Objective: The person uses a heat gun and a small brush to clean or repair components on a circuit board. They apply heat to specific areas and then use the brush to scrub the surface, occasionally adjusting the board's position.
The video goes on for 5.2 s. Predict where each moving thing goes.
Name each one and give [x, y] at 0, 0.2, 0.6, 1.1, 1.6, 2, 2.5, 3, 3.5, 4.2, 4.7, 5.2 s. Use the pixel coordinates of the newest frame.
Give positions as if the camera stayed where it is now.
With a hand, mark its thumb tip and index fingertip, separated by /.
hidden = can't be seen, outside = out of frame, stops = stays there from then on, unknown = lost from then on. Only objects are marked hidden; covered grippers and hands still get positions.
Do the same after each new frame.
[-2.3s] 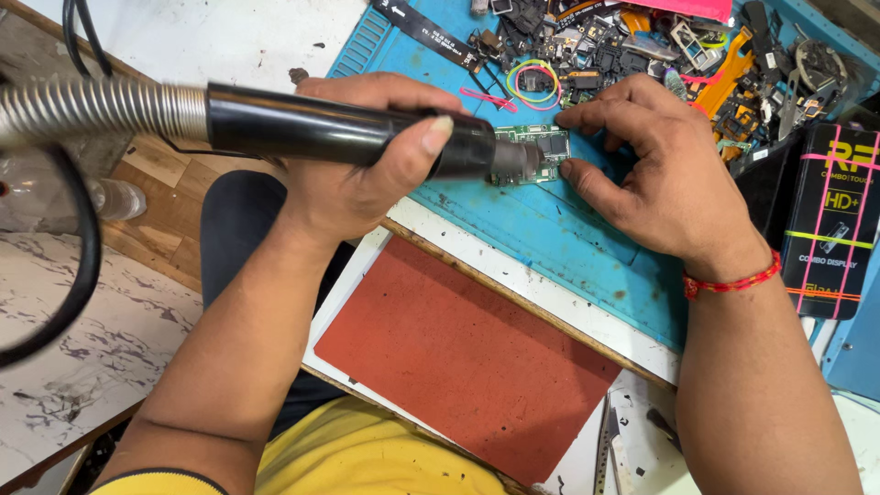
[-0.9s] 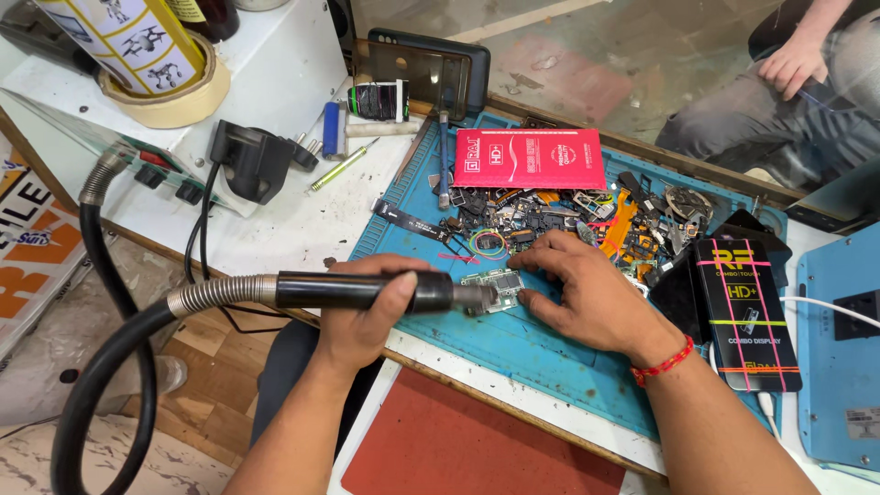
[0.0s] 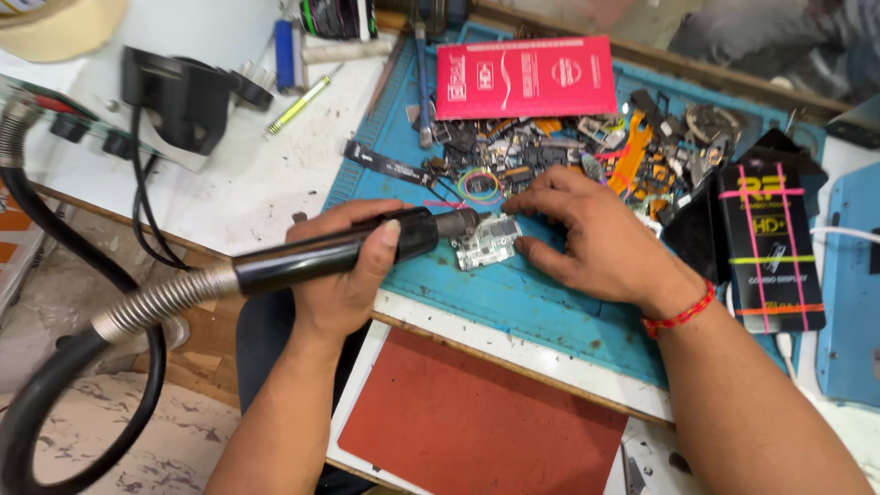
black heat gun: [344, 252] [337, 257] [334, 254] [333, 261] [341, 269] [348, 265] [329, 260] [342, 268] [345, 262] [339, 258] [330, 262] [335, 266]
left hand: [395, 226]/[396, 210] [388, 232]/[394, 213] [383, 236]/[392, 220] [389, 237]/[396, 219] [397, 261]/[408, 238] [407, 251]/[409, 232] [385, 239]/[390, 222] [394, 245]/[403, 229] [400, 241]/[402, 220] [392, 239]/[400, 225] [376, 243]/[388, 231] [382, 249]/[392, 236]
right hand: [523, 248]/[509, 210] [524, 248]/[509, 211] [520, 252]/[505, 214] [518, 260]/[505, 220] [524, 261]/[506, 221] [522, 259]/[506, 222] [522, 249]/[511, 213] [518, 273]/[503, 223] [519, 272]/[503, 226] [514, 269]/[497, 218] stops

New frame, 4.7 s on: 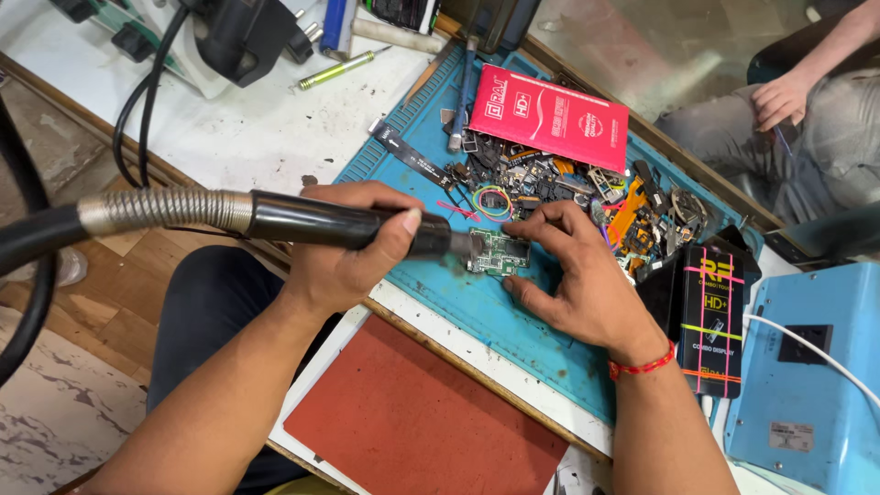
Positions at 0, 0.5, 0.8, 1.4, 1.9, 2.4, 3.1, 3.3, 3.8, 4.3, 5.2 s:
black heat gun: [353, 227] [357, 233] [356, 230] [357, 227] [339, 235] [336, 233] [339, 234] [345, 240] [341, 235] [349, 228] [344, 235]
left hand: [413, 221]/[417, 214] [415, 229]/[420, 220] [416, 223]/[419, 218] [418, 216]/[417, 207] [399, 228]/[409, 225] [388, 227]/[393, 222] [392, 230]/[401, 219] [404, 232]/[404, 222] [395, 229]/[401, 215] [406, 212]/[408, 208] [404, 218]/[406, 211]

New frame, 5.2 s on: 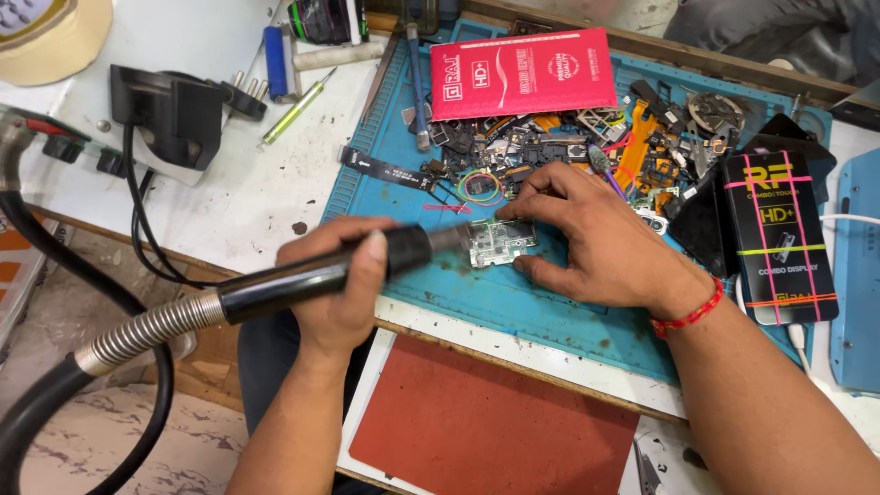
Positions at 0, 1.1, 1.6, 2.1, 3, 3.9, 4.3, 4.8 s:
black heat gun: [330, 272] [333, 268] [343, 270] [340, 263] [346, 273] [367, 275] [404, 314] [127, 98]
left hand: [379, 239]/[387, 227] [380, 242]/[389, 224] [392, 253]/[405, 238] [388, 236]/[397, 222] [399, 247]/[403, 229] [415, 265]/[408, 221] [370, 355]/[390, 297] [67, 180]/[97, 150]
right hand: [529, 267]/[505, 217] [526, 272]/[499, 225] [535, 263]/[511, 226] [530, 267]/[506, 229] [530, 268]/[510, 228] [504, 285]/[522, 183] [464, 291]/[451, 246] [514, 219]/[550, 134]

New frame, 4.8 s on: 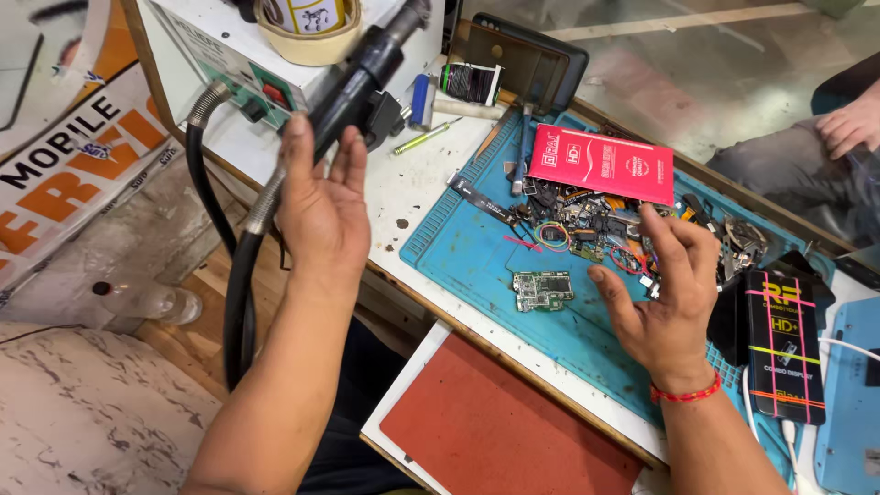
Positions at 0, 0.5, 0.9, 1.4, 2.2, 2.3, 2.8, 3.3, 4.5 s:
black heat gun: [352, 91] [350, 159] stops
small blue-handled brush: [524, 148] [524, 148] [557, 122] [620, 305] [595, 307] [607, 294] [657, 351] [699, 347] [609, 283]
left hand: [294, 129]/[303, 116] [373, 193]/[394, 202] [541, 331]/[527, 274] [539, 335]/[526, 291] [539, 329]/[523, 286] [541, 334]/[524, 289] stops
right hand: [592, 267]/[646, 211] [552, 207]/[568, 196] [543, 150]/[564, 154] [570, 310]/[575, 307] [569, 312]/[570, 303] [590, 305]/[589, 299] [659, 377]/[654, 330] [678, 331]/[678, 333] [584, 295]/[586, 289]

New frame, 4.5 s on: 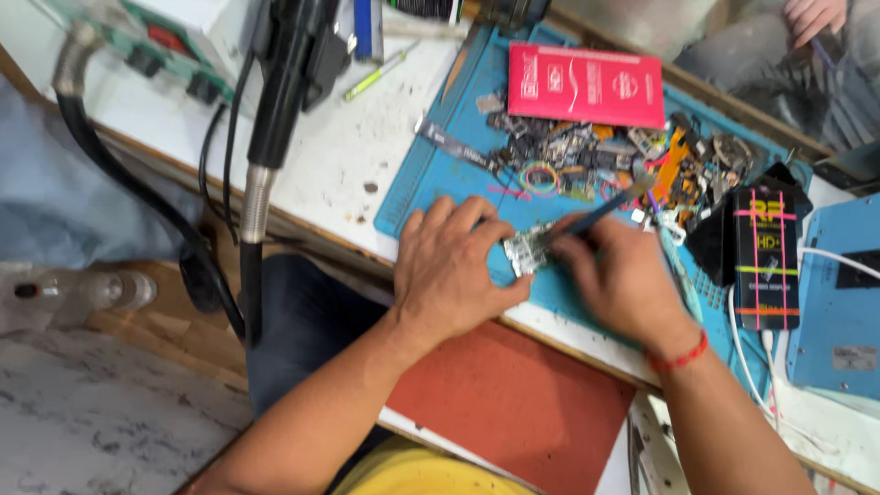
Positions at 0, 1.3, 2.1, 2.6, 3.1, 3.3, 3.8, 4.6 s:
small blue-handled brush: [597, 214] [604, 205] [603, 264] [616, 243] [625, 202] [625, 196] [610, 201] [631, 220]
right hand: [569, 230]/[569, 223] [555, 241]/[552, 234] [549, 250]/[556, 240] [559, 251]/[559, 242] [564, 224]/[578, 218] [570, 214]/[583, 212] [556, 214]/[568, 214] [574, 223]/[580, 215]

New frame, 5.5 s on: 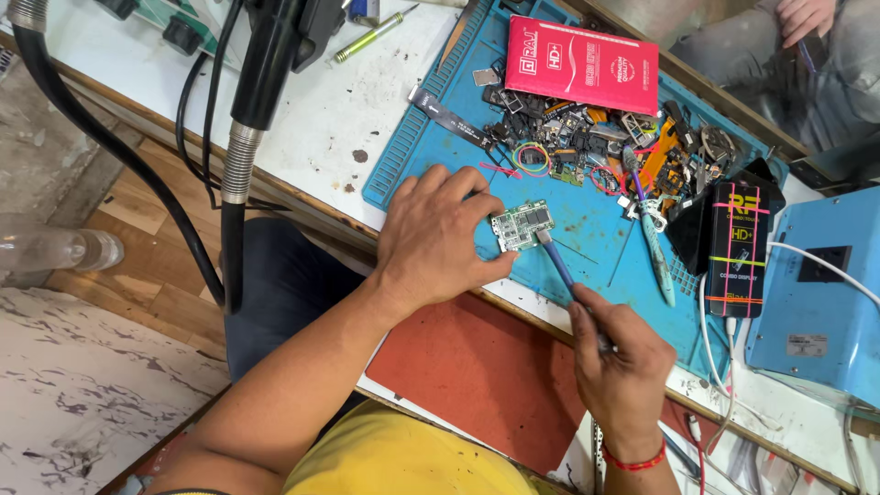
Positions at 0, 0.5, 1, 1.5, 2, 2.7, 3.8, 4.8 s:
small blue-handled brush: [568, 281] [572, 268] [541, 300] [575, 290] [550, 289] [566, 312] [625, 190] [625, 190]
purple and mint toothbrush: [649, 226] [649, 226] [649, 226] [649, 226] [649, 226] [649, 226] [660, 208] [550, 274]
left hand: [509, 258]/[495, 216] [508, 259]/[493, 217] [508, 260]/[494, 215] [507, 260]/[493, 216] [506, 264]/[496, 222] [505, 253]/[495, 212] [425, 104]/[417, 64] [509, 248]/[496, 200]
right hand: [577, 307]/[586, 288] [567, 275]/[575, 263] [532, 282]/[530, 258] [544, 271]/[542, 253] [538, 284]/[531, 260] [544, 287]/[545, 272] [657, 258]/[669, 235] [576, 330]/[564, 277]

